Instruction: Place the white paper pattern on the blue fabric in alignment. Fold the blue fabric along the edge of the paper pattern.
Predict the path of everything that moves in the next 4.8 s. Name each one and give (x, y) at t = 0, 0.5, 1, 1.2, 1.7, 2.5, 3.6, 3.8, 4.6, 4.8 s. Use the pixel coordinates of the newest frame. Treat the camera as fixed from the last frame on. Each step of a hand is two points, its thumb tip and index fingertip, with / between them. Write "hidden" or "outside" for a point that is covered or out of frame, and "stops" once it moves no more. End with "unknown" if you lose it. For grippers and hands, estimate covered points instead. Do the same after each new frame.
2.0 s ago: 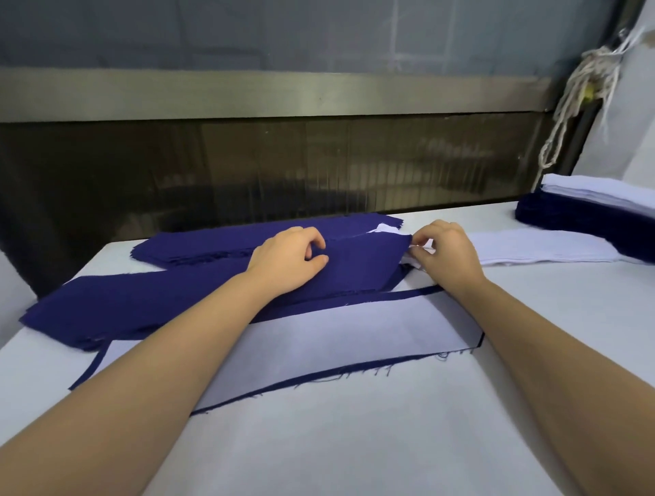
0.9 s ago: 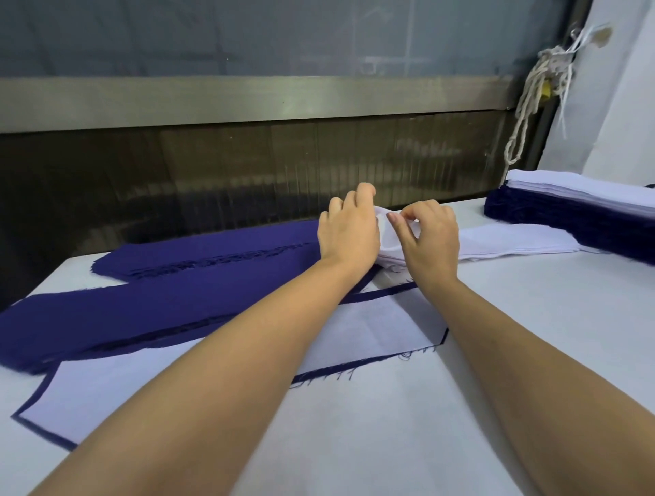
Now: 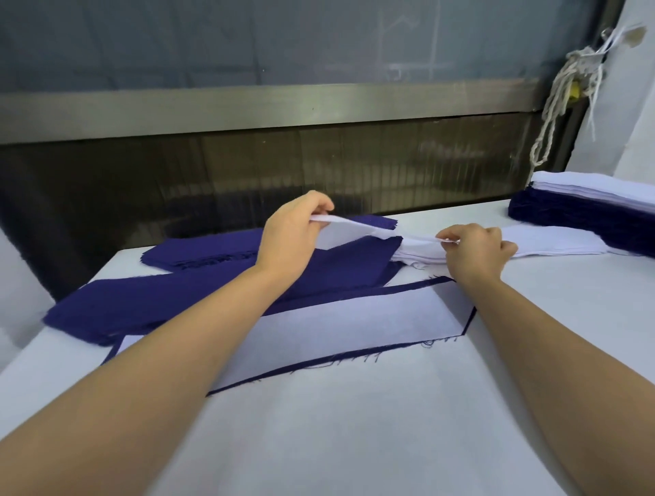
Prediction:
white paper pattern: (420, 241) (345, 252) (304, 258) (308, 276) (295, 339) (296, 341) (269, 341) stops
blue fabric piece: (246, 241) (246, 241) (246, 241) (246, 241) (246, 241) (246, 241) (246, 241) (246, 241) (259, 234) (259, 233)
left hand: (321, 216)/(328, 207) (223, 256)/(230, 249) (130, 255)/(144, 252) (148, 290)/(156, 289) (143, 341)/(153, 332) (150, 354)/(159, 333) (179, 262)/(173, 266) (191, 251)/(185, 246) (192, 243)/(198, 240) (194, 236)/(196, 233)
right hand: (456, 237)/(442, 233) (444, 228)/(439, 231) (438, 221)/(446, 220) (444, 221)/(448, 221) (433, 286)/(434, 278) (441, 291)/(440, 280) (345, 223)/(335, 216) (339, 232)/(331, 222) (326, 230)/(324, 233) (327, 232)/(326, 232)

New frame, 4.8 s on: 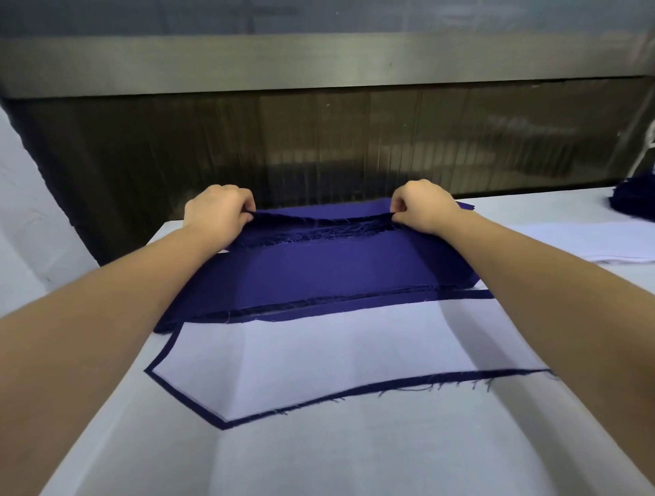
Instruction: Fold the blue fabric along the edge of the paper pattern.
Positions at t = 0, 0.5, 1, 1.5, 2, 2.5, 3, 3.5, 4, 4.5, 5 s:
blue fabric piece: (325, 212) (327, 208) (328, 193) (337, 197) (379, 264) (420, 419) (393, 382) (400, 354) (389, 360) (388, 357) (386, 347)
left hand: (249, 211)/(251, 208) (232, 203)/(231, 199) (212, 197)/(206, 193) (186, 181)/(190, 176) (181, 225)/(180, 216) (157, 269)/(180, 282) (180, 331)/(190, 307) (176, 306)/(203, 297) (189, 342)/(207, 325) (183, 340)/(210, 325) (197, 338)/(206, 305)
right hand: (395, 215)/(394, 215) (439, 202)/(427, 194) (451, 159)/(456, 165) (500, 159)/(499, 160) (565, 194)/(561, 201) (576, 242)/(575, 269) (580, 295)/(557, 276) (611, 275)/(569, 256) (571, 285)/(552, 267) (607, 292)/(558, 269) (541, 291)/(557, 295)

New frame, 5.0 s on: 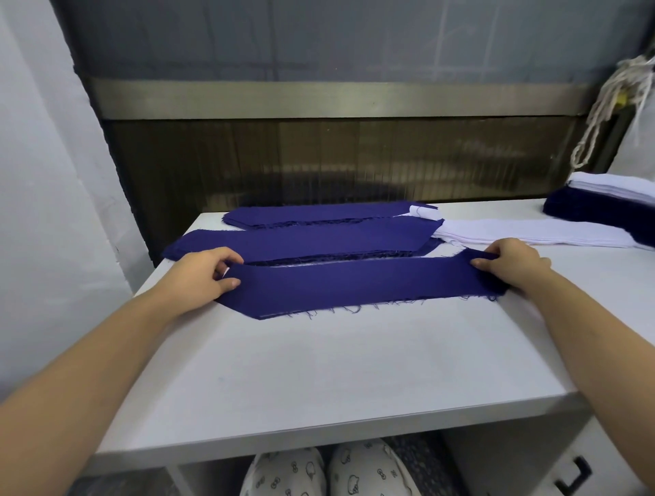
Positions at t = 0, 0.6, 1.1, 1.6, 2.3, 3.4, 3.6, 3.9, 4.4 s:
blue fabric piece: (360, 281) (342, 249) (310, 230) stops
blue fabric piece: (324, 212) (324, 212) (324, 212) (324, 212) (316, 209) (321, 203) (318, 201) (314, 198) (326, 220)
left hand: (236, 279)/(242, 259) (206, 241)/(215, 230) (184, 227)/(190, 216) (202, 231)/(214, 219) (275, 221)/(275, 214) (283, 196)/(284, 194) (267, 191)/(271, 187) (258, 192)/(255, 188) (255, 234)/(252, 230)
right hand: (472, 259)/(483, 262) (466, 223)/(471, 221) (420, 210)/(422, 192) (412, 205)/(411, 190) (351, 216)/(349, 211) (352, 203)/(349, 199) (375, 202)/(364, 198) (389, 183)/(375, 179) (445, 195)/(420, 194)

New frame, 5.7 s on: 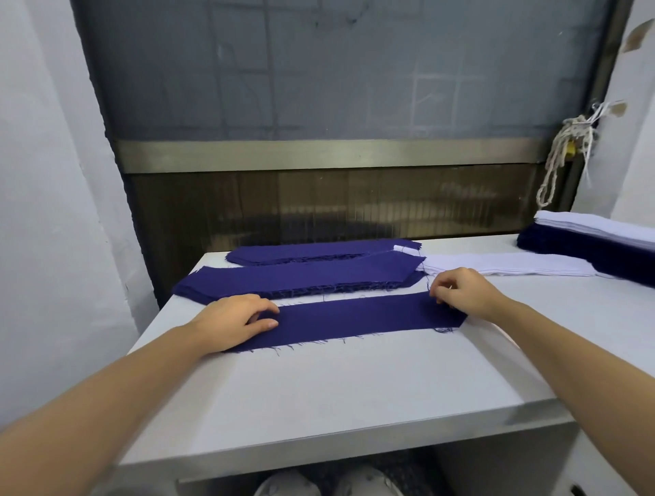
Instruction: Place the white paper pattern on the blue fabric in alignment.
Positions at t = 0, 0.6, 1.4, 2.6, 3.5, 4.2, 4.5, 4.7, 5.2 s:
blue fabric piece: (343, 318) (333, 327) stops
white paper pattern: (507, 263) (507, 263) (507, 263) (506, 266) (429, 260) (367, 266) (352, 257) (349, 264) (342, 313)
left hand: (277, 317)/(282, 307) (300, 283)/(296, 282) (365, 251)/(363, 252) (417, 227)/(420, 227) (331, 228)/(342, 231) (264, 257)/(273, 251) (243, 251)/(248, 247) (227, 250)/(233, 249) (232, 299)/(219, 309)
right hand: (439, 289)/(435, 300) (439, 269)/(434, 258) (424, 259)/(426, 261) (432, 231)/(431, 237) (467, 254)/(455, 251) (461, 248)/(456, 245) (456, 243)/(459, 240) (453, 248)/(460, 250) (448, 291)/(450, 284)

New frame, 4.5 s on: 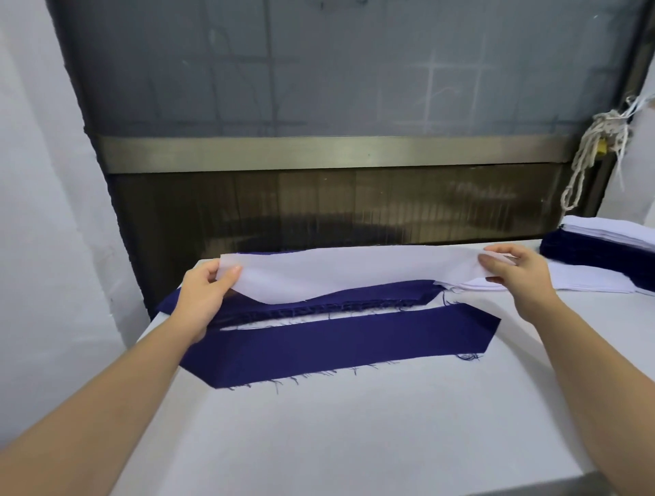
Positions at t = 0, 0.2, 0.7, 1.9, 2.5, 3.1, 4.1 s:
white paper pattern: (358, 267) (356, 276) (347, 330) (343, 335) (339, 335) (339, 334) (343, 340)
left hand: (236, 265)/(242, 261) (218, 265)/(225, 263) (223, 321)/(208, 333) (213, 343)/(199, 346) (203, 342)/(189, 343) (204, 342)/(196, 343) (239, 316)/(244, 310)
right hand: (479, 256)/(483, 253) (477, 262)/(485, 265) (470, 311)/(473, 304) (464, 314)/(472, 307) (475, 318)/(469, 309) (477, 318)/(469, 307) (448, 273)/(448, 268)

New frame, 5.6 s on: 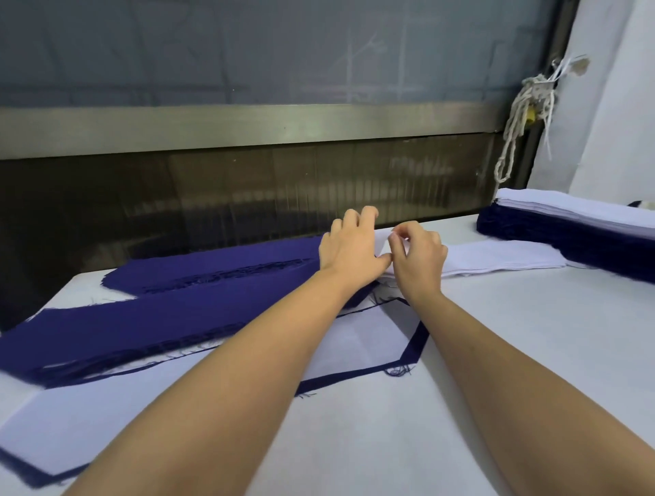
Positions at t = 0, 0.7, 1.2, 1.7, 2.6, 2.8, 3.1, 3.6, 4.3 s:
white paper pattern: (471, 255) (398, 244) (344, 261) (269, 261) (238, 372) stops
left hand: (388, 250)/(372, 214) (319, 214)/(338, 191) (235, 249)/(237, 239) (125, 250)/(124, 250) (80, 369)/(86, 361) (77, 387)/(79, 373) (67, 403)/(71, 391) (68, 410)/(63, 398) (64, 404)/(56, 389)
right hand: (398, 232)/(394, 235) (409, 241)/(406, 235) (431, 256)/(421, 258) (403, 238)/(408, 245) (378, 311)/(381, 300) (382, 315)/(381, 300) (385, 315)/(380, 301) (386, 312)/(385, 299) (386, 308)/(388, 294)

